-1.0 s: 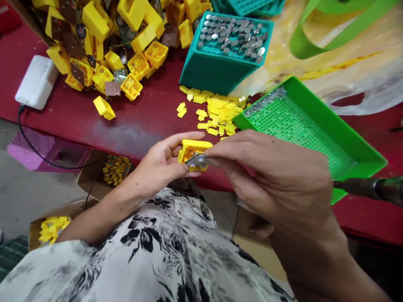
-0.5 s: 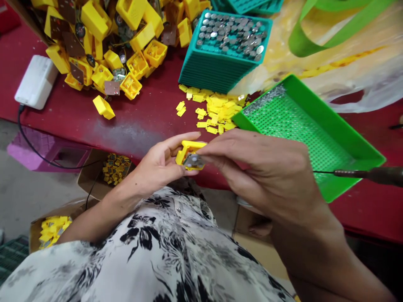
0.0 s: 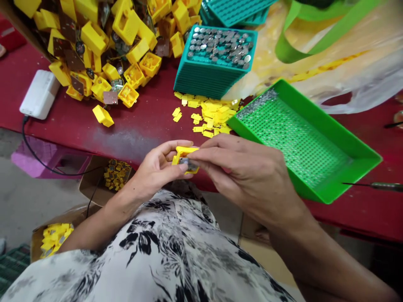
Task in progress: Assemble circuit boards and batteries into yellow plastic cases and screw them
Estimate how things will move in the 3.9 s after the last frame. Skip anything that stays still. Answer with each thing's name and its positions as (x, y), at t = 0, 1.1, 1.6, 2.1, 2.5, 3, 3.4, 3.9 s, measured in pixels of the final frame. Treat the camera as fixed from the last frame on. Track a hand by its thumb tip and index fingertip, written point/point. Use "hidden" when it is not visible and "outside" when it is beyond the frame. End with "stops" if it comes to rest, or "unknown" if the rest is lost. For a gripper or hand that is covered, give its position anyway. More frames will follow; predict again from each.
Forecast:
yellow plastic case: (185, 159) (186, 164) (194, 152) (223, 151) (242, 149) (243, 144) (244, 143) (235, 157)
small gray circuit board: (188, 164) (187, 165) (194, 152) (224, 151) (243, 149) (244, 144) (244, 144) (236, 158)
left hand: (198, 168)/(193, 148) (192, 162)/(192, 147) (199, 150)/(196, 136) (238, 148)/(226, 132) (256, 146)/(244, 131) (256, 140)/(245, 128) (256, 140)/(245, 128) (249, 152)/(237, 140)

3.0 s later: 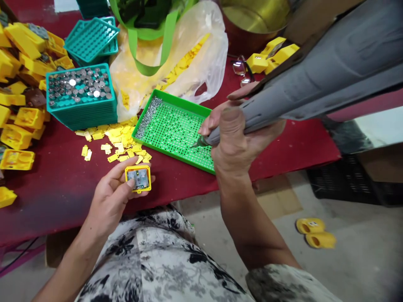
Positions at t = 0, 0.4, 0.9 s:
yellow plastic case: (138, 179) (138, 178) (140, 192)
small gray circuit board: (139, 179) (138, 178) (140, 192)
gray electric screwdriver: (309, 84) (292, 91) (313, 96)
left hand: (140, 176)/(138, 160) (140, 176)/(138, 159) (141, 188)/(141, 170)
right hand: (222, 107)/(229, 99) (220, 111)/(233, 99) (242, 109)/(253, 97)

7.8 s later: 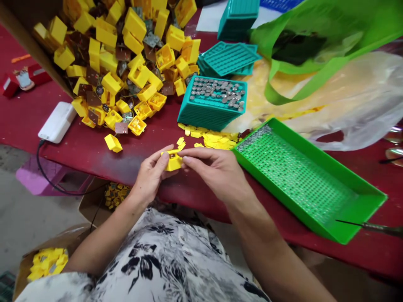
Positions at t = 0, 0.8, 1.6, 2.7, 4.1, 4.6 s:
yellow plastic case: (173, 160) (175, 160) (169, 161) (171, 159) (162, 172) (158, 169)
left hand: (170, 152)/(175, 147) (174, 152)/(176, 147) (166, 148)/(174, 149) (168, 150)/(174, 147) (163, 164)/(166, 159) (161, 163)/(162, 157)
right hand: (180, 158)/(173, 155) (181, 158)/(177, 156) (236, 105)/(233, 107) (172, 154)/(173, 157) (178, 156)/(175, 158) (183, 151)/(180, 153)

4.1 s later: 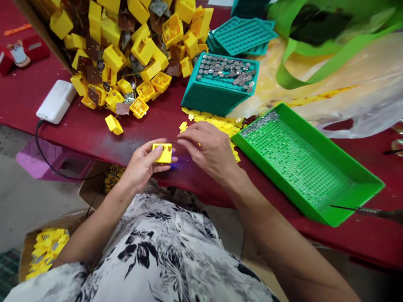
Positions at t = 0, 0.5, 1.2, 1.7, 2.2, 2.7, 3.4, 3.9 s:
yellow plastic case: (162, 154) (159, 151) (160, 145) (170, 155) (193, 149) (204, 154) (187, 172) (216, 153)
small yellow battery cover: hidden hidden (187, 126) (174, 153) (194, 148) (205, 151) (188, 170) (218, 152)
left hand: (164, 146)/(167, 141) (162, 144)/(163, 139) (162, 140)/(163, 133) (177, 156)/(174, 140) (195, 155)/(194, 137) (209, 155)/(206, 143) (198, 178)/(195, 161) (230, 157)/(216, 142)
right hand: (179, 138)/(176, 140) (185, 134)/(181, 137) (189, 126)/(181, 128) (179, 150)/(178, 152) (200, 143)/(204, 140) (209, 149)/(215, 149) (192, 170)/(194, 168) unknown

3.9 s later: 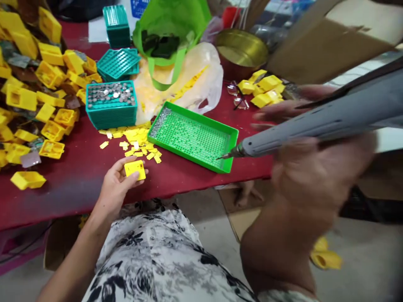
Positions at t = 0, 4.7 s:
yellow plastic case: (135, 170) (162, 183)
small yellow battery cover: (135, 169) (163, 179)
left hand: (141, 171)/(134, 159) (164, 182)/(163, 172)

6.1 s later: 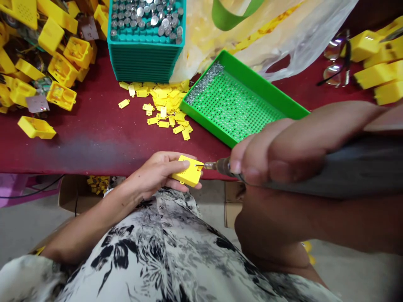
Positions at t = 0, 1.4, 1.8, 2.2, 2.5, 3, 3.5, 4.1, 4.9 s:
yellow plastic case: (188, 171) (86, 206) hidden hidden hidden hidden hidden hidden hidden
yellow plastic case: (37, 128) (37, 128) (37, 128) (41, 138) (38, 139) (37, 138) (34, 133) (28, 133) (48, 144)
yellow plastic case: (61, 96) (61, 96) (61, 96) (75, 116) (91, 124) (97, 133) (53, 107) (49, 108) (58, 131)
small wired circuit board: (37, 103) (37, 103) (37, 103) (37, 103) (58, 127) (53, 127) (15, 110) (16, 112) (45, 127)
left hand: (194, 163)/(203, 165) (88, 203)/(96, 198) (47, 167)/(48, 162) (57, 139)/(37, 124) (53, 140)/(32, 122) (47, 139)/(42, 122) (49, 140)/(27, 118) (44, 139)/(23, 117) (43, 144)/(51, 130)

